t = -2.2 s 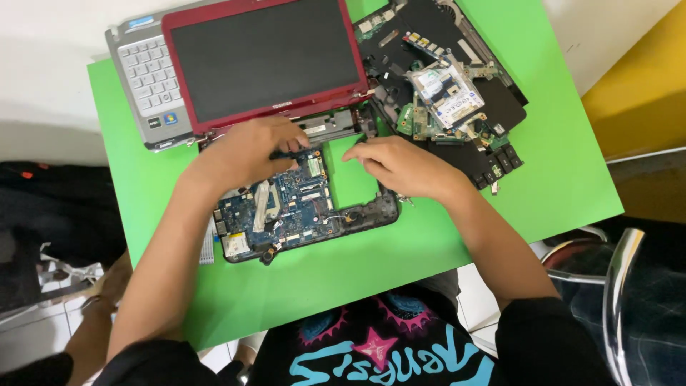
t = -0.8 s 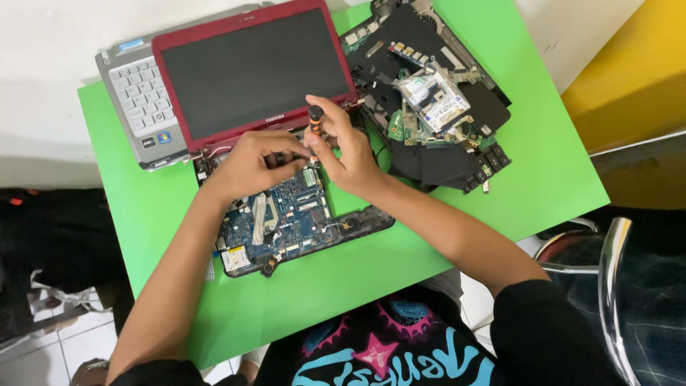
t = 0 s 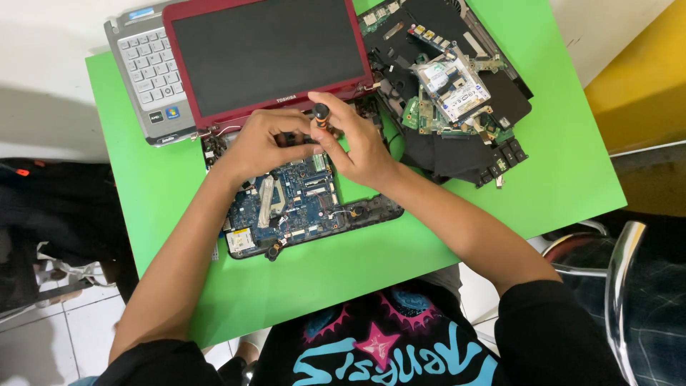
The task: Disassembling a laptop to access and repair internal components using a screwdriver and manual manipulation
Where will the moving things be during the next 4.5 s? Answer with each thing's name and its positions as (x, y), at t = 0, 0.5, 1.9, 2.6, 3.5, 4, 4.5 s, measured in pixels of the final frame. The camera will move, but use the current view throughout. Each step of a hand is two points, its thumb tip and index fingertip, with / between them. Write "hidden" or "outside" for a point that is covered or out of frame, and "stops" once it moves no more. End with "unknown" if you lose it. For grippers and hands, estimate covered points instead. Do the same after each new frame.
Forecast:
left hand: (320, 149)/(321, 140) (324, 146)/(329, 139) (324, 149)/(331, 136) (323, 150)/(327, 141) (321, 150)/(307, 146) (326, 146)/(325, 134) (318, 143)/(302, 144)
right hand: (317, 131)/(313, 93) (320, 123)/(328, 74) (316, 128)/(322, 102) (313, 127)/(318, 102) (307, 132)/(307, 112) (319, 122)/(320, 99) (308, 135)/(311, 121)

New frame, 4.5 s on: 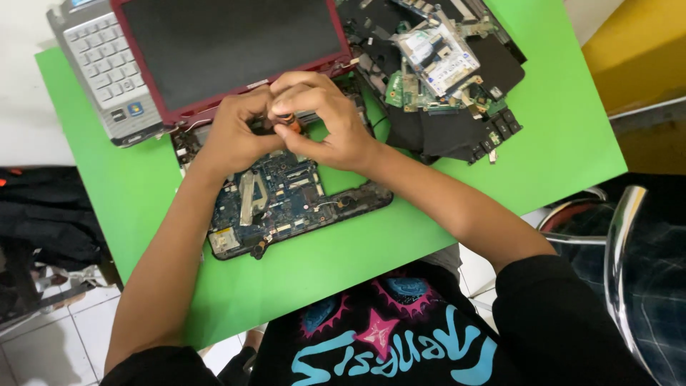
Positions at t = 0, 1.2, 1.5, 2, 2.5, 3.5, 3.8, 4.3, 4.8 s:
orange and black screwdriver: (290, 123) (285, 108) (282, 113) (284, 108) (290, 110) (279, 107) stops
left hand: (293, 131)/(275, 134) (304, 138)/(308, 120) (298, 134)/(261, 133) (306, 129)/(279, 124) (300, 132)/(306, 92) (299, 131)/(294, 119) (302, 130)/(286, 117) (306, 133)/(290, 119) (300, 129)/(296, 119)
right hand: (277, 125)/(277, 109) (278, 116)/(278, 98) (282, 119)/(273, 103) (278, 113)/(278, 96) (289, 105)/(281, 80) (278, 105)/(262, 82) (272, 115)/(263, 93) (285, 112)/(270, 88) (281, 100)/(273, 81)

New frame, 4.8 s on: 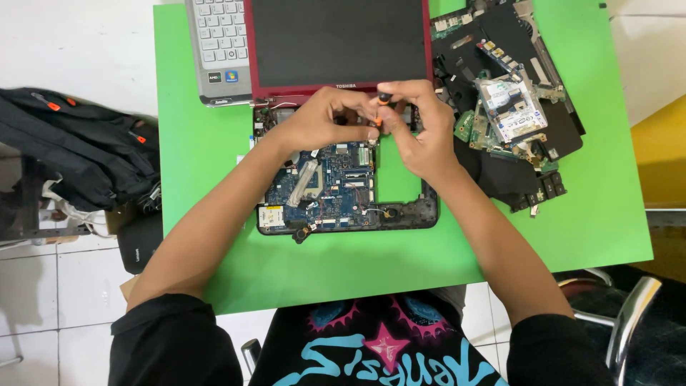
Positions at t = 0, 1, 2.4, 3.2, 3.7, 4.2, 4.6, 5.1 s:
orange and black screwdriver: (381, 112) (380, 117) (384, 120) (391, 118) (387, 114) (397, 110) (392, 116) (392, 116)
right hand: (383, 106)/(384, 87) (374, 114)/(383, 97) (379, 119)/(387, 96) (395, 122)/(394, 94) (395, 116)/(399, 88) (405, 111)/(415, 80) (401, 115)/(409, 86) (399, 116)/(409, 86)

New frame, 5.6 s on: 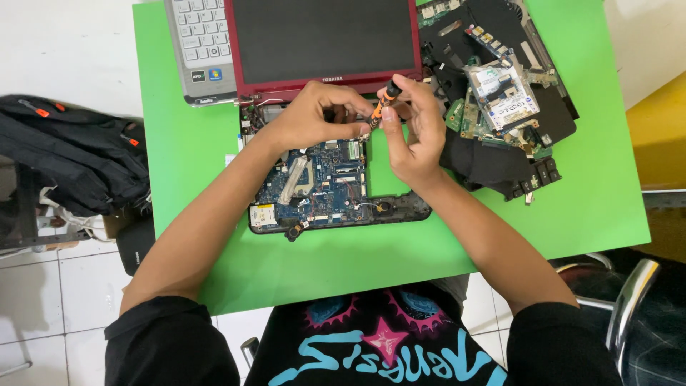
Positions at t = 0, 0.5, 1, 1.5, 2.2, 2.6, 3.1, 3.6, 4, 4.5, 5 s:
left hand: (367, 131)/(376, 118) (371, 133)/(379, 121) (373, 136)/(383, 125) (373, 131)/(385, 113) (378, 134)/(381, 124) (380, 137)/(374, 117) (373, 138)/(375, 117) (376, 135)/(372, 126) (375, 131)/(385, 118) (370, 122)/(385, 112) (375, 121)/(378, 109)
right hand: (391, 107)/(399, 75) (388, 110)/(396, 81) (393, 116)/(402, 96) (391, 106)/(400, 87) (388, 112)/(402, 97) (388, 106)/(394, 87) (383, 107)/(385, 91) (377, 120)/(391, 99) (391, 104)/(393, 84) (388, 102)/(399, 78) (402, 97)/(410, 72)

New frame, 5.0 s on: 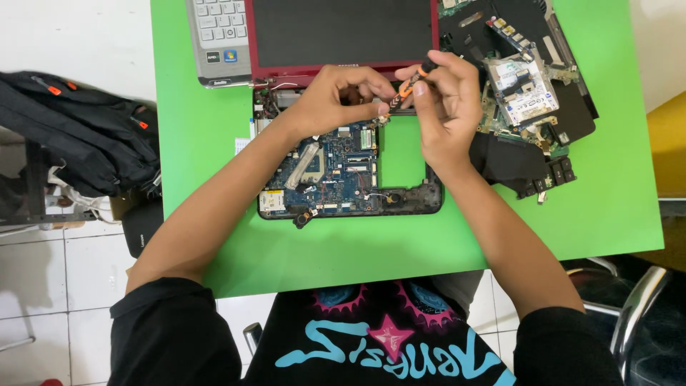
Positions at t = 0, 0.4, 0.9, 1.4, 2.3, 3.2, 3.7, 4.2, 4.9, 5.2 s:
orange and black screwdriver: (406, 89) (441, 73) (461, 63) (452, 71) (439, 80) (587, 38) (602, 38) (430, 84) (396, 102) (407, 115)
small green wireless card: (368, 138) (368, 138) (368, 138) (368, 138) (367, 138) (434, 120) hidden hidden (479, 42) (479, 42)
silver flat ribbon cable: (302, 166) (302, 166) (302, 166) (302, 166) (302, 166) (302, 166) hidden hidden (292, 173) (315, 150)
left hand: (390, 109)/(395, 97) (385, 77)/(397, 78) (393, 91)/(396, 94) (403, 94)/(420, 76) (371, 152)/(371, 125) (439, 131)/(452, 112) (519, 53)/(541, 10) (344, 133)/(349, 121) (299, 120)/(319, 115) (327, 91)/(333, 73)
right hand: (421, 84)/(431, 58) (471, 65)/(490, 41) (492, 61)/(515, 42) (473, 67)/(496, 47) (461, 62)/(477, 45) (629, 30)/(657, 14) (642, 31)/(667, 17) (443, 60)/(457, 35) (399, 77)/(402, 61) (399, 82)/(393, 74)

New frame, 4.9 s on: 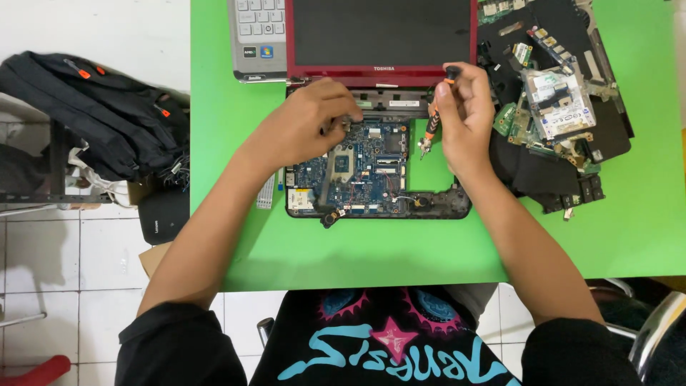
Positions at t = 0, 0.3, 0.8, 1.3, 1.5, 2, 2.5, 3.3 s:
orange and black screwdriver: (436, 110) (447, 124) (425, 160) (425, 137) (422, 140) (403, 87) (388, 108) (388, 120)
silver flat ribbon cable: (328, 175) (358, 155) (561, 57) (510, 82) stops
left hand: (338, 122)/(358, 119) (374, 97)/(382, 80) outside (353, 124)/(357, 123) (349, 131)/(356, 124) (351, 120)/(353, 117) (363, 123)/(361, 124) (366, 132)/(364, 132)
right hand: (443, 86)/(446, 70) (442, 91)/(435, 83) (405, 127)/(400, 115) (422, 108)/(416, 93) (420, 114)/(415, 98) (404, 69)/(415, 44) (378, 114)/(401, 64) (380, 123)/(401, 82)

